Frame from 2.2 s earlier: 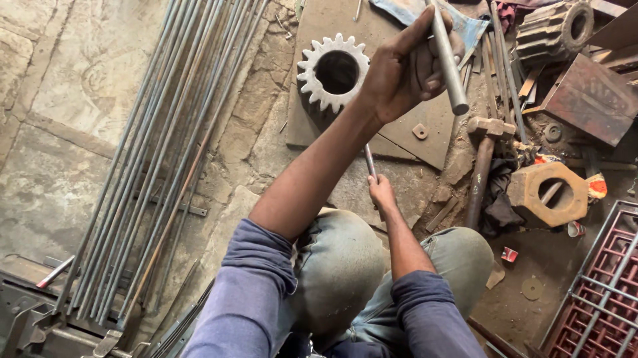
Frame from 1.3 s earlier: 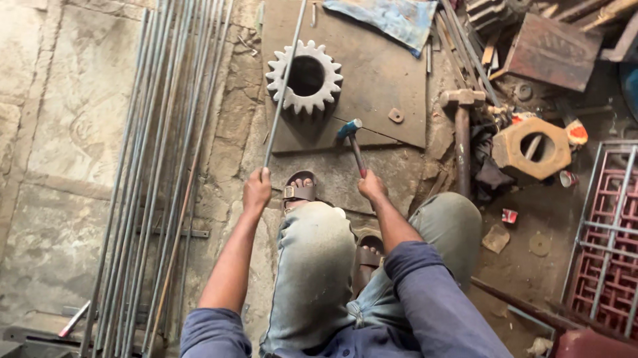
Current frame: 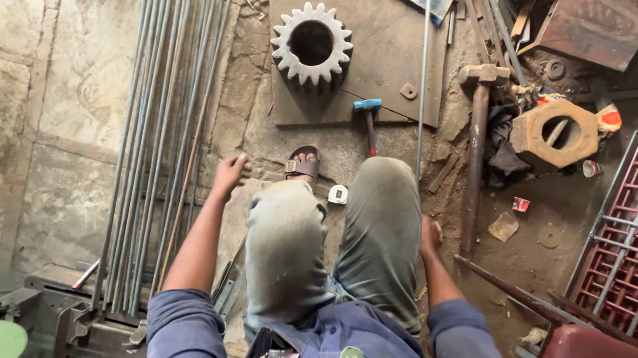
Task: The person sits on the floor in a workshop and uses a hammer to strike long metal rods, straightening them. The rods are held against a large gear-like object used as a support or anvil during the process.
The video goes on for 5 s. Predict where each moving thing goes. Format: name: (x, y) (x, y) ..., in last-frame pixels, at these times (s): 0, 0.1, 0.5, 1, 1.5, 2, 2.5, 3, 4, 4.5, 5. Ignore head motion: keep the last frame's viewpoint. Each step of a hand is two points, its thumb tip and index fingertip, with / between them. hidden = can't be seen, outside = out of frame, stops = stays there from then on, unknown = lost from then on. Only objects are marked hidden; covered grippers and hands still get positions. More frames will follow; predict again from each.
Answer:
small blue-headed hammer: (370, 127) (370, 127) (370, 127) (370, 127) (361, 126) (363, 114) (364, 115) (365, 116) (362, 128) (366, 90) (311, 31)
long grey metal rod: (423, 89) (416, 26) stops
long brownish metal rod: hidden hidden hidden (203, 137) (216, 99) (216, 98) (237, 67) outside outside (292, 25) (297, 33)
left hand: (245, 156)/(249, 162) (228, 174)/(230, 179) (201, 210)/(182, 206) (184, 223)/(176, 222) (199, 226)/(185, 223) (195, 219)/(191, 219) (224, 185)/(223, 195) (290, 40)/(296, 41) outside (292, 118)/(296, 127) (288, 123)/(290, 127)
right hand: (419, 209)/(416, 214) (417, 225)/(415, 227) (471, 153)/(462, 158) (367, 139)/(372, 134) (349, 165)/(355, 161) (366, 142)/(366, 127) (373, 142)/(373, 121) (374, 143)/(373, 121) (366, 126)/(366, 129) (370, 110)/(363, 123) (327, 48)/(327, 45)

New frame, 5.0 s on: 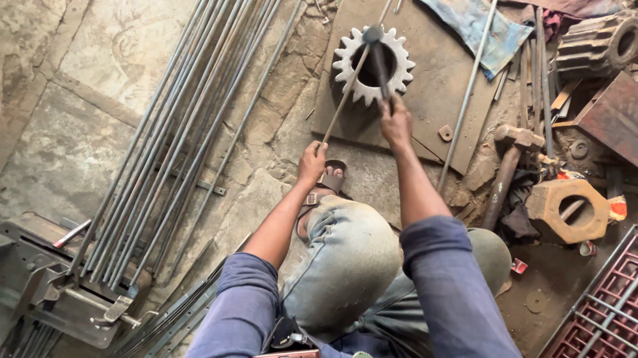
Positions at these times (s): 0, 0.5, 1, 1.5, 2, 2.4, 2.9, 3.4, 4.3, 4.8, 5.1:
small blue-headed hammer: (380, 68) (377, 68) (395, 126) (398, 163) (398, 191) (398, 191) (398, 191) (398, 191) (388, 178) (385, 174) (404, 141)
long brownish metal rod: (361, 62) (352, 82) (364, 73) (453, 47) (472, 41) (470, 41) (468, 35) (460, 43) (518, 62) (385, 72) (358, 68)
left hand: (324, 144)/(323, 147) (301, 189)/(299, 187) (311, 180)/(315, 187) (440, 102)/(431, 131) (438, 112)/(434, 129) (432, 116)/(429, 131) (426, 112)/(422, 126) (423, 110)/(420, 125) (513, 108)/(528, 135) (348, 150)/(355, 166) (315, 167)/(319, 178)
right hand: (390, 89)/(391, 85) (386, 95)/(389, 91) (392, 150)/(393, 152) (394, 168)/(393, 166) outside outside outside outside (350, 204)/(360, 192) (374, 187)/(376, 188) (397, 168)/(387, 173)

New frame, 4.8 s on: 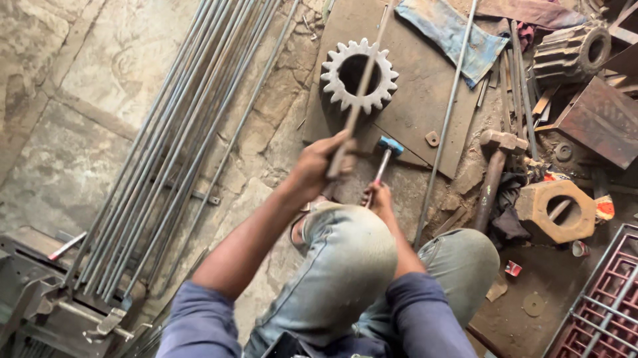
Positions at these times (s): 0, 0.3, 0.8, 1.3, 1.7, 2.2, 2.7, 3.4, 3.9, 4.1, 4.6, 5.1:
small blue-headed hammer: (382, 167) (398, 130) (376, 68) (391, 55) (387, 118) (382, 115) (378, 121) (383, 127) (428, 60) (372, 73) (382, 64) (386, 124)
long brownish metal rod: (374, 55) (351, 63) (357, 62) (340, 109) (339, 114) (451, 66) (346, 104) (370, 42) (353, 69) (347, 82) (335, 117) (355, 73)
left hand: (343, 132)/(350, 147) (312, 161)/(317, 171) (321, 145)/(322, 154) (279, 241)/(282, 250) (289, 228)/(295, 236) (455, 119)/(473, 153) (300, 211)/(305, 221) (336, 111)/(335, 115) (305, 153)/(309, 163) (296, 170)/(301, 180) (270, 233)/(276, 242) (314, 160)/(314, 150)
right hand: (371, 179)/(373, 181) (392, 155)/(382, 162) (380, 96)/(386, 90) (390, 84)/(394, 77) (386, 144)/(392, 139) (384, 148)/(390, 143) (380, 146)/(386, 141) (385, 151)/(386, 148) (413, 93)/(406, 86) (382, 92)/(378, 94) (391, 94)/(387, 99) (393, 147)/(396, 147)

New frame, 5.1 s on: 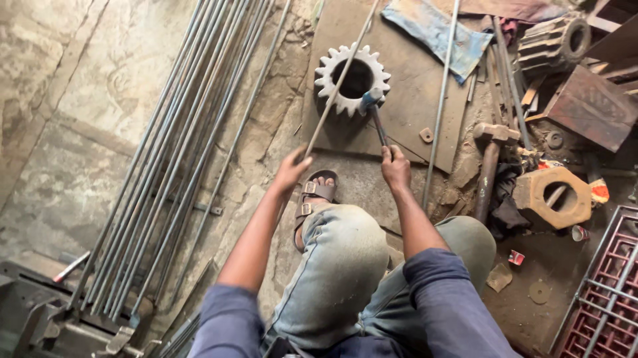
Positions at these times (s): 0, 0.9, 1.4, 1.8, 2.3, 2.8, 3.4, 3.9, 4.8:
small blue-headed hammer: (378, 123) (380, 138) (372, 103) (371, 102) (390, 112) (402, 64) (403, 147) (392, 150) (369, 156)
long brownish metal rod: (344, 75) (435, 20) (492, 29) (483, 27) (347, 81) (342, 118) (348, 81) (343, 66) outside
left hand: (308, 163)/(307, 153) (422, 60)/(438, 42) (480, 14)/(499, 43) (467, 14)/(492, 31) (306, 172)/(306, 189) (270, 244)/(269, 258) (272, 193)/(274, 190) (260, 144)/(253, 134) (392, 71)/(400, 83)
right hand: (385, 146)/(389, 146) (382, 146)/(384, 147) (383, 151)/(384, 149) (380, 150)/(379, 149) (397, 137)/(387, 155) (399, 98)/(396, 104) (380, 169)/(385, 177) (367, 162)/(374, 170) (358, 173)/(367, 176)

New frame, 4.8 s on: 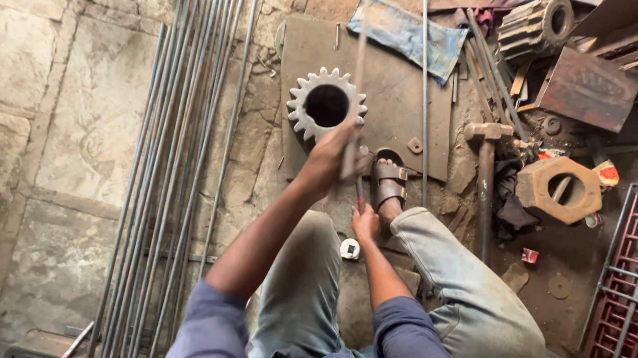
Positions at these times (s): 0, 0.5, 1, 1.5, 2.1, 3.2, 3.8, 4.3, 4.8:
small blue-headed hammer: (360, 189) (358, 195) (357, 178) (394, 119) (372, 121) (362, 156) (360, 139) (376, 181) (366, 155)
long brownish metal rod: (361, 60) (425, 39) (389, 32) outside (355, 67) (336, 122) (435, 64) (387, 71) (325, 155)
left hand: (348, 128)/(359, 135) (424, 66)/(441, 79) (384, 91)/(398, 98) (322, 161)/(324, 170) (320, 171)/(320, 173) (297, 230)/(300, 236) (435, 91)/(453, 106) (367, 133)/(385, 142) (272, 302)/(274, 323)
right hand: (353, 208)/(362, 208) (353, 213)/(364, 210) (353, 210)/(361, 213) (385, 147)/(380, 156) (374, 148)/(375, 153) (373, 184)/(375, 190) (374, 188)/(374, 192) (377, 183)/(375, 189) (379, 181)/(380, 188)

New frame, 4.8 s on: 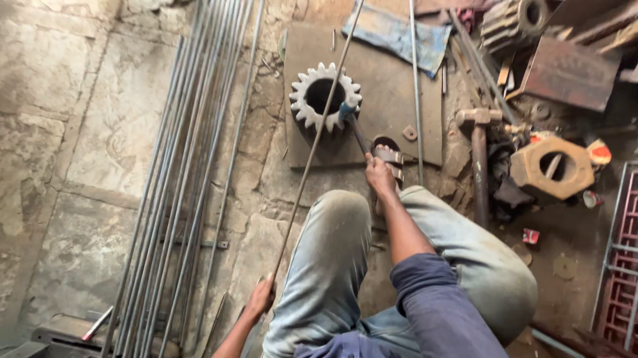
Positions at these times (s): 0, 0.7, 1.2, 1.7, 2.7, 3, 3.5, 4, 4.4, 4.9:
small blue-headed hammer: (357, 132) (364, 133) (403, 72) (366, 125) (350, 118) (351, 125) (354, 125) (369, 112) (381, 74) (384, 72)
long brownish metal rod: (319, 134) (340, 87) (307, 166) (305, 170) (361, 129) (411, 122) (392, 114) (324, 121) (319, 155) (315, 168)
left hand: (272, 272)/(275, 291) (310, 169)/(308, 168) (259, 281)/(265, 288) (265, 279)/(270, 289) (357, 140)/(374, 151) (392, 96)/(413, 125) (388, 94)/(410, 107) (297, 227)/(291, 222) (279, 287)/(271, 290) (263, 319)/(260, 318)
right hand: (369, 155)/(371, 164) (374, 159)/(369, 176) (389, 108)/(382, 108) (376, 147)/(377, 150) (368, 148)/(374, 157) (372, 149)/(376, 160) (370, 150)/(373, 164) (379, 137)/(372, 154) (374, 102)/(370, 104) (382, 100)/(379, 109)

